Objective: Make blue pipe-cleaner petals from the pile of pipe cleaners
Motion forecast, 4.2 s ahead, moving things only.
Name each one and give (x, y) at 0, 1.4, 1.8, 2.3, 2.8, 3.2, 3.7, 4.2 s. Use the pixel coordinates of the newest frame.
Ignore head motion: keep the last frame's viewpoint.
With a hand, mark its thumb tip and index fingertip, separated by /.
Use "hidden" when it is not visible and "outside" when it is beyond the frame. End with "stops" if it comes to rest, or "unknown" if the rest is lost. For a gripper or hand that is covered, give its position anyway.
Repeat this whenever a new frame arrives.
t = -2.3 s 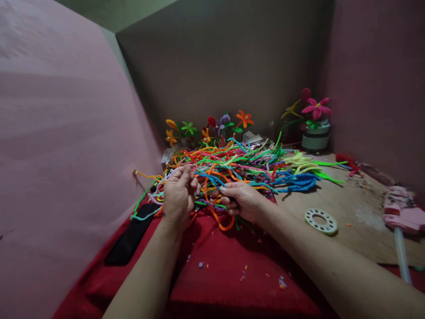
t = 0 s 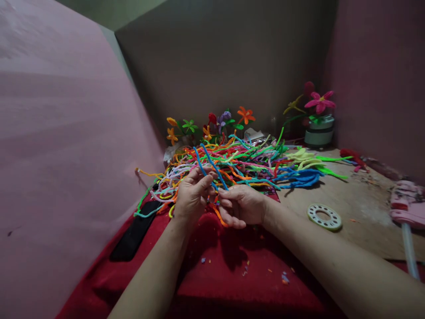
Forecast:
blue pipe cleaner: (216, 183) (209, 176) (209, 176) (211, 175) (208, 175) (209, 174) (207, 175) (214, 179)
left hand: (215, 176)/(211, 169) (217, 178)/(216, 179) (221, 183)/(220, 179) (221, 180)/(219, 183) (218, 179)/(216, 184) (220, 178)/(218, 188) (216, 178)/(209, 189) (222, 182)/(217, 185)
right hand: (219, 193)/(228, 205) (220, 187)/(218, 187) (223, 189)/(225, 184) (222, 190)/(223, 182) (220, 191)/(217, 192) (220, 190)/(218, 190) (219, 192)/(221, 195) (219, 191)/(220, 193)

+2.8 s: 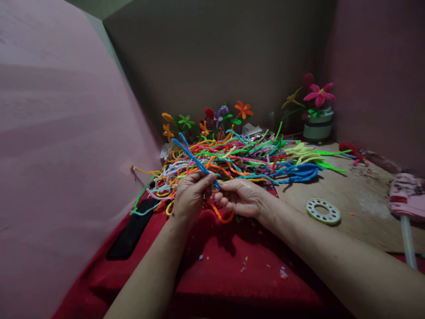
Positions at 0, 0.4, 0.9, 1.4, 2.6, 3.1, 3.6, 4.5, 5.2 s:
blue pipe cleaner: (205, 171) (206, 170) (204, 172) (211, 175) (216, 176) (215, 171) (216, 167) (216, 167) (216, 177)
left hand: (215, 175)/(213, 180) (217, 174)/(215, 184) (213, 174)/(206, 186) (219, 178)/(214, 181) (212, 189)/(209, 197) (212, 171)/(210, 170) (217, 173)/(215, 178) (215, 172)/(218, 173) (213, 178)/(212, 185)
right hand: (218, 187)/(214, 189) (217, 186)/(215, 186) (216, 188)/(219, 191) (216, 187)/(218, 189) (216, 192)/(219, 198) (220, 172)/(217, 179) (217, 176)/(219, 183) (218, 178)/(222, 183) (225, 172)/(223, 180)

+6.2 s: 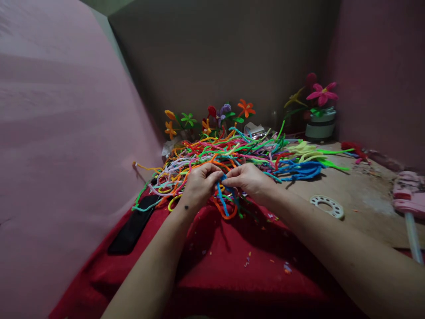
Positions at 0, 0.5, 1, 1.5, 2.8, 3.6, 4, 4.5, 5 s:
blue pipe cleaner: (221, 181) (224, 182) (223, 185) (225, 186) (224, 184) (228, 179) (236, 171) (231, 170) (231, 173)
left hand: (223, 173)/(223, 176) (225, 172)/(224, 177) (224, 173)/(223, 179) (223, 172)/(223, 178) (223, 178)/(219, 185) (222, 172)/(224, 167) (239, 189)/(243, 190) (230, 182)/(229, 186) (227, 183)/(228, 187)
right hand: (222, 184)/(228, 187) (221, 184)/(230, 189) (220, 186)/(229, 190) (218, 185)/(227, 191) (221, 190)/(233, 193) (223, 179)/(225, 180) (230, 167)/(235, 167) (226, 173)/(234, 173) (225, 174)/(237, 177)

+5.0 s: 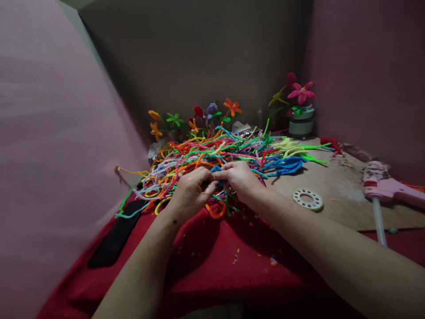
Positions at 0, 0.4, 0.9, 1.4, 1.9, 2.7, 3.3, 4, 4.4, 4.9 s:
blue pipe cleaner: (216, 172) (216, 171) (217, 171) (218, 171) (218, 169) (214, 167) (219, 173) (217, 170) (217, 171) (207, 162)
left hand: (213, 183)/(214, 187) (214, 182)/(215, 186) (217, 185)/(218, 189) (220, 186)/(222, 185) (216, 183)/(219, 187) (224, 179)/(215, 175) (226, 194)/(227, 176) (219, 175)/(217, 177) (219, 177)/(216, 180) (204, 170)/(204, 172)
right hand: (211, 173)/(223, 176) (215, 175)/(221, 177) (216, 179)/(221, 180) (219, 180)/(224, 178) (210, 173)/(224, 176) (211, 166)/(215, 167) (216, 168)/(222, 169) (211, 169)/(219, 171) (216, 164)/(221, 170) (206, 177)/(212, 184)

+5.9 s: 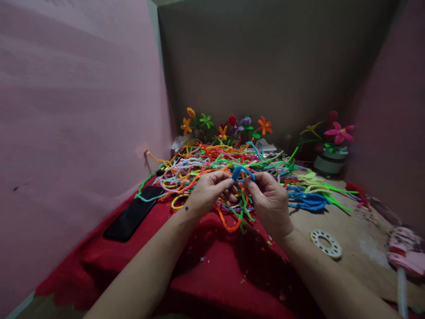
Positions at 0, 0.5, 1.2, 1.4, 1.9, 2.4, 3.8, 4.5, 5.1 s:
blue pipe cleaner: (240, 173) (243, 177) (244, 177) (244, 177) (245, 177) (243, 176) (244, 186) (246, 189) (242, 184)
left hand: (238, 182)/(236, 184) (239, 185)/(237, 188) (239, 188)/(237, 188) (238, 187)/(237, 187) (239, 188)/(241, 186) (239, 187)/(240, 183) (231, 190)/(231, 188) (243, 196)/(238, 202) (241, 192)/(233, 196)
right hand: (247, 181)/(246, 183) (239, 186)/(238, 187) (240, 186)/(239, 187) (240, 185)/(239, 188) (238, 184)/(239, 187) (240, 183)/(244, 193) (244, 180)/(248, 184) (246, 177)/(251, 187) (249, 178)/(245, 177)

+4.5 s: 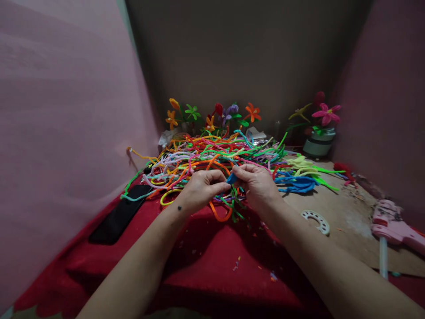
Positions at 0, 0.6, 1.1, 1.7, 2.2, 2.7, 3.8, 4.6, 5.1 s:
blue pipe cleaner: (232, 178) (229, 174) (231, 176) (231, 177) (232, 171) (231, 172) (233, 171) (227, 172) (225, 172)
left hand: (230, 186)/(225, 192) (227, 181)/(220, 187) (229, 182)/(221, 189) (231, 184)/(226, 190) (230, 181)/(229, 183) (225, 182)/(228, 182) (226, 181)/(227, 182) (229, 177)/(226, 177) (226, 176)/(226, 174)
right hand: (232, 165)/(238, 175) (235, 167)/(232, 166) (235, 164)/(236, 169) (230, 169)/(234, 176) (231, 171)/(231, 170) (231, 177)/(229, 177) (231, 180)/(230, 180) (228, 182)/(229, 185) (226, 182)/(226, 184)

